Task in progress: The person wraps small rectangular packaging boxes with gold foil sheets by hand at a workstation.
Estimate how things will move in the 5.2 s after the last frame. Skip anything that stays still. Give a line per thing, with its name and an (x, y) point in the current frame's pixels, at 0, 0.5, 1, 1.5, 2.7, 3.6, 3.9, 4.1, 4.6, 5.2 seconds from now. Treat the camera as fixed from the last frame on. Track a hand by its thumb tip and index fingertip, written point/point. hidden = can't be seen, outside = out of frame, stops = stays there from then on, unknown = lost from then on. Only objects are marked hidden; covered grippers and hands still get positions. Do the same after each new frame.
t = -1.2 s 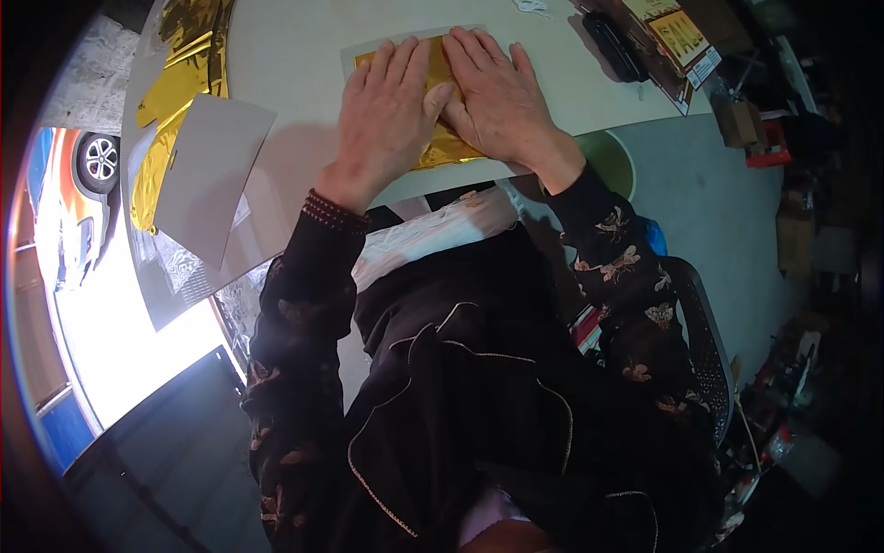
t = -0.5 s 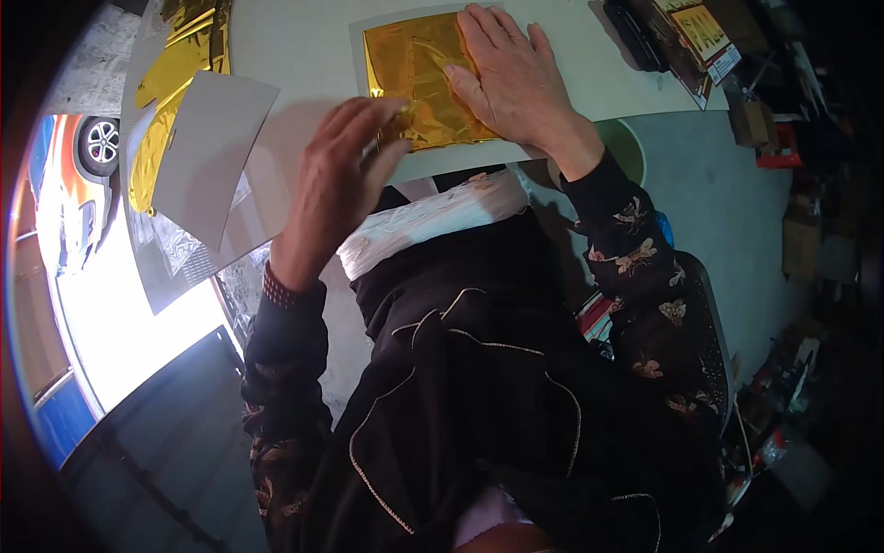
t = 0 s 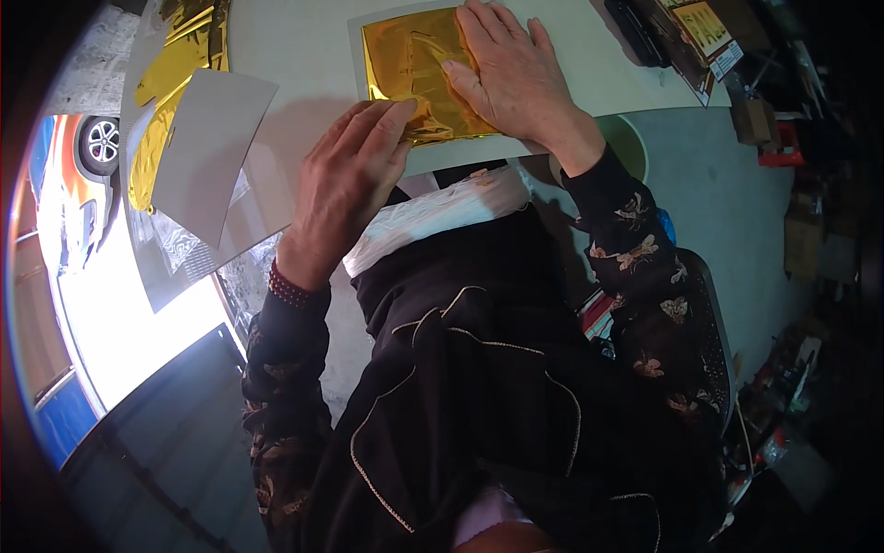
left hand: (403, 144)/(411, 104) (396, 151)/(414, 110) (390, 154)/(408, 110) (400, 151)/(409, 129) (382, 151)/(382, 128) (391, 92)/(376, 34) (435, 64)/(407, 3) (469, 52)/(444, 1) (472, 81)/(455, 21) (473, 86)/(455, 25)

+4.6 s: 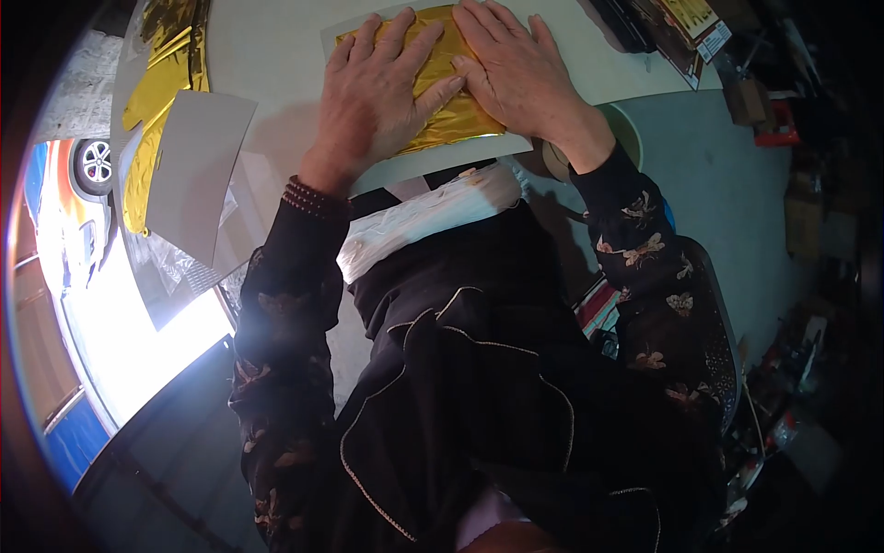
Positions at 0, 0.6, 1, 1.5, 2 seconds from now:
left hand: (447, 82)/(426, 22) (449, 87)/(426, 26) (452, 89)/(423, 27) (466, 112)/(425, 26) (457, 112)/(425, 25)
right hand: (464, 67)/(466, 9) (451, 205)/(435, 170) (447, 198)/(434, 155) (478, 183)/(473, 143) (459, 196)/(445, 156)

